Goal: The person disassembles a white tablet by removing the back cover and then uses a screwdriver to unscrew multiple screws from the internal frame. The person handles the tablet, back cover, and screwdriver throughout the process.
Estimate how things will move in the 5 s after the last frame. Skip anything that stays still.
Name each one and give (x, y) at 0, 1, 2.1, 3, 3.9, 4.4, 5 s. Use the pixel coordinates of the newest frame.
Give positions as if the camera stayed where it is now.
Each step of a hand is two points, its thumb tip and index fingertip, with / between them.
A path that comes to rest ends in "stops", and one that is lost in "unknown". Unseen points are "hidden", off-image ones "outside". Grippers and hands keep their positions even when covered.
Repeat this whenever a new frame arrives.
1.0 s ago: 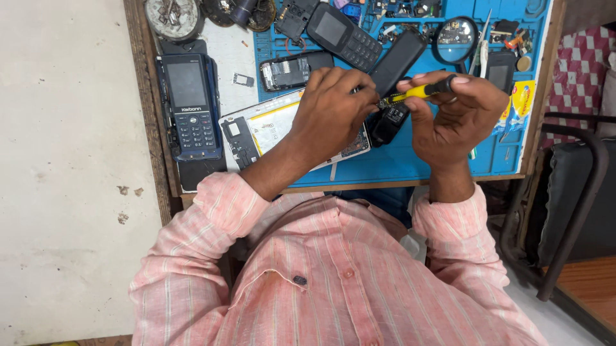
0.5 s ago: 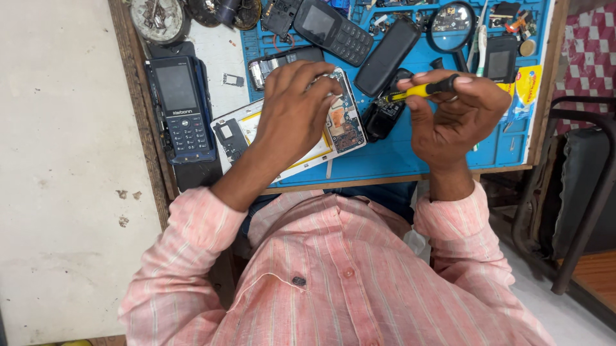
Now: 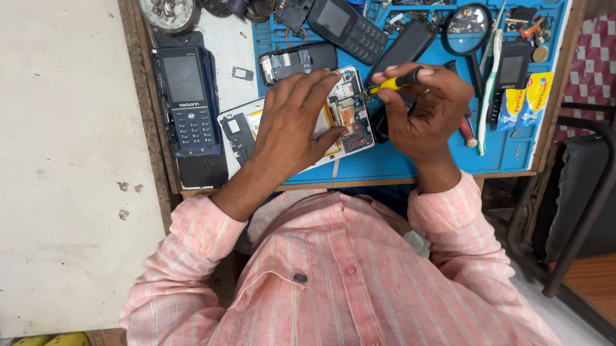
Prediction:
yellow and black screwdriver: (393, 84) (386, 92) (386, 96) (377, 88) (389, 87) (388, 87) (378, 86)
left hand: (344, 133)/(337, 74) (340, 126)/(332, 76) (342, 130)/(324, 81) (340, 129)/(325, 80) (347, 129)/(341, 84) (350, 131)/(341, 77) (351, 131)/(340, 76)
right hand: (384, 93)/(424, 75) (367, 104)/(403, 94) (376, 112)/(415, 89) (371, 109)/(405, 83) (380, 97)/(417, 79) (377, 98)/(413, 80) (373, 99)/(405, 83)

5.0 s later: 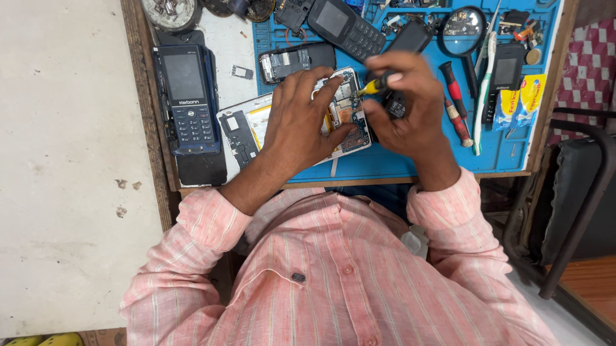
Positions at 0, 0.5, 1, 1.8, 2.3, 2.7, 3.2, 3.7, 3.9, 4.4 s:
yellow and black screwdriver: (376, 86) (377, 87) (398, 83) (428, 119) (435, 125) stops
opened white tablet: (294, 124) (294, 124) (294, 124) (296, 117) (302, 110) (309, 109) (305, 114) (299, 118) (297, 124) (297, 124)
metal tweezers: (487, 37) (487, 37) (487, 37) (487, 37) (487, 37) (487, 37) (496, 45) (504, 50) (506, 52) (498, 100)
left hand: (350, 131)/(339, 76) (350, 133)/(338, 78) (352, 127)/(350, 87) (369, 106)/(368, 79) (330, 154)/(329, 74) (331, 154)/(330, 77) (332, 152)/(331, 80) (332, 163)/(328, 81) (330, 166)/(328, 86) (331, 166)/(337, 99)
right hand: (371, 98)/(402, 82) (366, 105)/(397, 80) (390, 97)/(431, 75) (419, 121)/(435, 101) (508, 110)/(522, 94) (506, 114)/(516, 101) unknown

